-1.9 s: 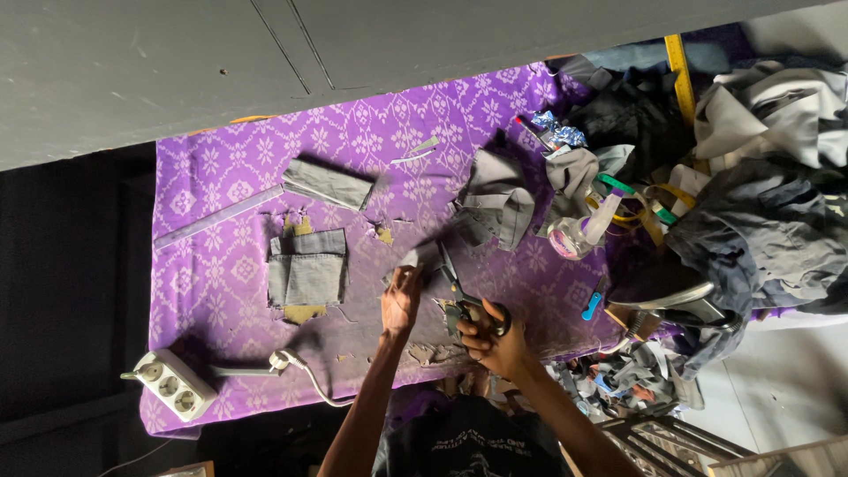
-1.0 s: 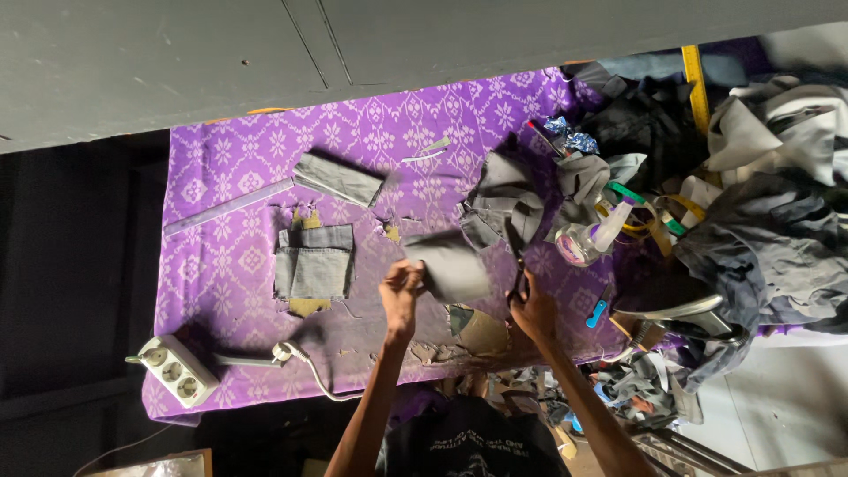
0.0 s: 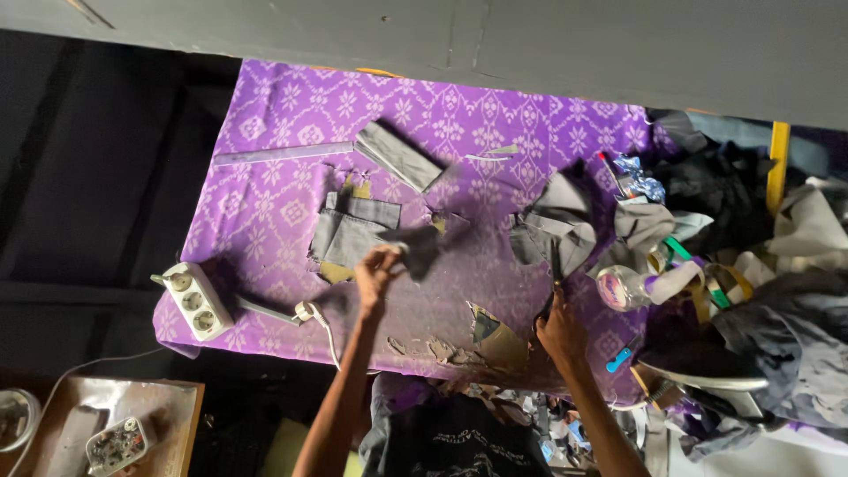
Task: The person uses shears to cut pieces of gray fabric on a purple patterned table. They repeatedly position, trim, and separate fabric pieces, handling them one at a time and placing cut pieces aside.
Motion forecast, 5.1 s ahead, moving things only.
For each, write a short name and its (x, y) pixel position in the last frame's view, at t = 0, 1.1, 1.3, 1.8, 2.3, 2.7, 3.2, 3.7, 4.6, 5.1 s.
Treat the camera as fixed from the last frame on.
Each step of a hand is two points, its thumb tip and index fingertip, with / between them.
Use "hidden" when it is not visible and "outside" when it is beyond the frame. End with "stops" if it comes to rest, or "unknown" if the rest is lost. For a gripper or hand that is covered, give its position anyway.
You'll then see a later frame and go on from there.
black-handled shears: (556, 281) (552, 302) stops
small gray fabric panel: (415, 249) (369, 244) stops
large gray fabric panel: (556, 220) (533, 184) (444, 213) (426, 275) (453, 262) (446, 263) (453, 276) (487, 279) (536, 269) (490, 216)
small dark gray fabric scrap: hidden (521, 245) (521, 245) (521, 245) (521, 245) (521, 245) (520, 243) (547, 324) hidden hidden
left hand: (400, 251)/(398, 250) (441, 290)/(446, 274) (392, 264)/(420, 263) (389, 307)/(392, 326) (444, 268)/(434, 256) (428, 283)/(404, 287) (428, 264)/(417, 264) (493, 266)/(495, 245) (530, 261)/(523, 251) (450, 236)/(437, 211)
right hand: (541, 320)/(558, 290) (524, 209)/(526, 205) (453, 273)/(455, 261) (459, 326)/(439, 317) (472, 292)/(476, 293) (467, 284)/(474, 277) (499, 256)/(507, 228) (552, 334)/(558, 325) (535, 318)/(545, 321) (529, 272)/(543, 249)

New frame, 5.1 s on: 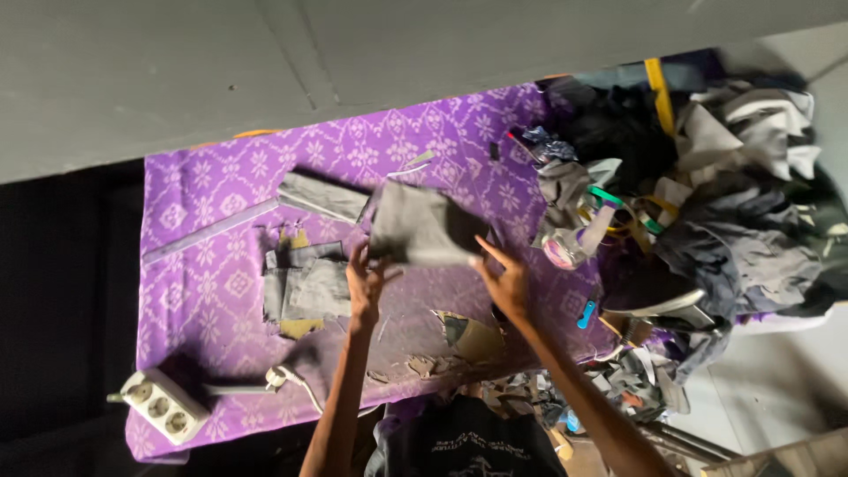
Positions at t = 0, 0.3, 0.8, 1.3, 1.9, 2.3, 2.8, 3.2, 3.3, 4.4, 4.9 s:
black-handled shears: (501, 305) (501, 305) (501, 305) (503, 270) (510, 297) (516, 306) (494, 300) (480, 300) (477, 300) (440, 307) (426, 312)
large gray fabric panel: (424, 225) (421, 274) (409, 278) stops
left hand: (386, 259)/(370, 239) (383, 298)/(379, 300) (371, 314)/(367, 316) (372, 316)/(366, 319) (433, 310)/(433, 283) (418, 286)/(446, 272) (425, 282)/(447, 272) (429, 284)/(447, 272) (429, 285)/(448, 272) (403, 296)/(429, 274) (401, 297)/(426, 276)
right hand: (473, 266)/(478, 241) (454, 297)/(472, 277) (450, 277)/(449, 263) (497, 301)/(502, 279) (525, 323)/(513, 290) (532, 340)/(515, 297) (512, 325)/(492, 292) (503, 328)/(481, 293) (499, 328)/(477, 293) (474, 322)/(444, 305) (459, 326)/(429, 309)

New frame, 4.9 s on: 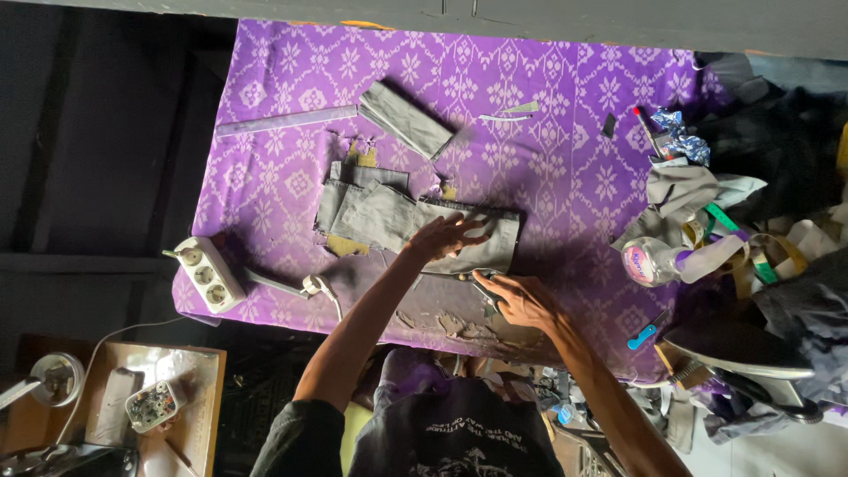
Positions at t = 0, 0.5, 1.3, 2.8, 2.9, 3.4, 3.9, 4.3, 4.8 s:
black-handled shears: (472, 280) (460, 295) (578, 263) (574, 288) stops
large gray fabric panel: (468, 241) (468, 241) (466, 244) (416, 199) stops
hemmed gray fabric piece: (678, 192) (678, 192) (678, 192) (476, 241) (473, 245) (455, 274) (477, 239) (490, 239) (472, 253)
left hand: (448, 252)/(482, 240) (453, 255)/(482, 239) (481, 226)/(481, 214) (460, 249)/(461, 258) (460, 255)/(461, 264) (434, 321)/(432, 313) (404, 271)/(392, 255) (433, 286)/(430, 281) (422, 288)/(411, 280)
right hand: (500, 304)/(475, 277) (495, 313)/(466, 289) (564, 278)/(579, 262) (489, 268)/(502, 277) (490, 250)/(514, 247) (499, 242)/(503, 239) (555, 218)/(565, 211) (515, 251)/(519, 225) (537, 262)/(542, 239)

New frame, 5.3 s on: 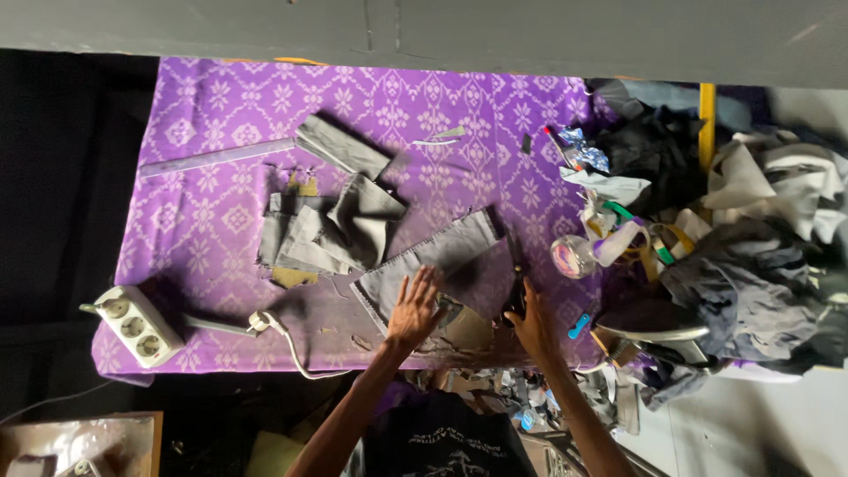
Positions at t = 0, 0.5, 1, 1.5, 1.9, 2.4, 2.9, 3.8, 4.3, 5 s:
black-handled shears: (518, 282) (516, 308) (514, 302) (508, 293) (500, 275) (506, 267) (515, 297) (475, 309) (473, 300) (460, 278)
hemmed gray fabric piece: (424, 269) (424, 269) (424, 269) (424, 269) (424, 269) (424, 269) (441, 261) (435, 266) (422, 270) (422, 270)
narrow gray fabric offcut: hidden hidden hidden hidden (493, 237) (500, 232) (515, 230) stops
left hand: (449, 306)/(442, 277) (466, 313)/(456, 271) (467, 315)/(460, 276) (467, 315)/(461, 275) (467, 315)/(462, 275) (469, 315)/(463, 275) (482, 291)/(474, 255) (452, 316)/(442, 282) stops
right hand: (507, 311)/(527, 281) (527, 349)/(517, 314) (515, 319)/(510, 289) (506, 312)/(507, 282) (498, 300)/(498, 270) (512, 299)/(511, 265) (518, 325)/(520, 297) (482, 334)/(480, 308) (474, 327)/(469, 293) (461, 306)/(458, 277)

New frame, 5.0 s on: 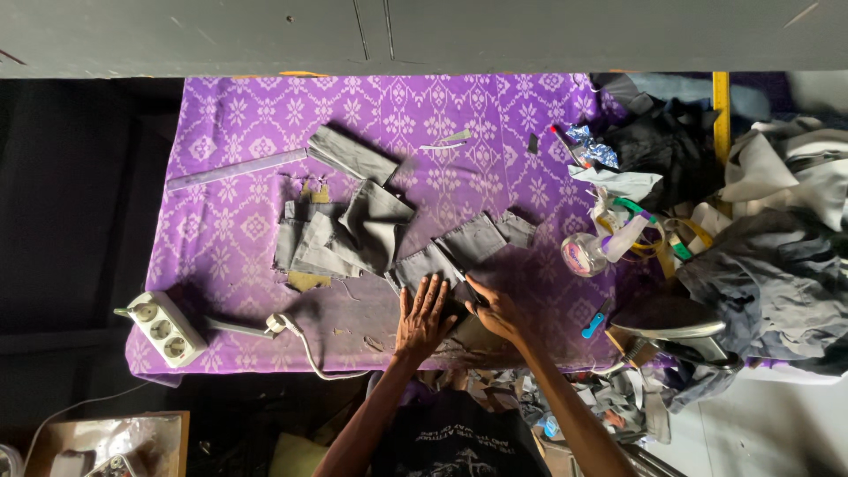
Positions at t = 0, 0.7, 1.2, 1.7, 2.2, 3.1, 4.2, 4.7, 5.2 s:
black-handled shears: (464, 277) (480, 285) (481, 294) (480, 300) (545, 275) (554, 270) (583, 311) stops
hemmed gray fabric piece: (423, 272) (424, 282) (422, 282) (420, 282) (411, 250) (451, 226) stops
gray fabric rectangle: (473, 240) (473, 240) (473, 240) (473, 240) (473, 240) (490, 228) (518, 256) stops
left hand: (458, 317)/(448, 282) (402, 295)/(382, 299) (403, 292)/(395, 297) (405, 291)/(395, 292) (415, 246)/(412, 241) (513, 235)/(511, 225) (560, 350)/(562, 349) (575, 391)/(578, 379) (461, 336)/(456, 332)
right hand: (466, 305)/(463, 277) (493, 316)/(485, 287) (486, 321)/(483, 292) (490, 327)/(481, 293) (531, 304)/(549, 279) (536, 303)/(553, 290) (598, 373)/(623, 364) (614, 374)/(603, 373) (509, 366)/(510, 356)

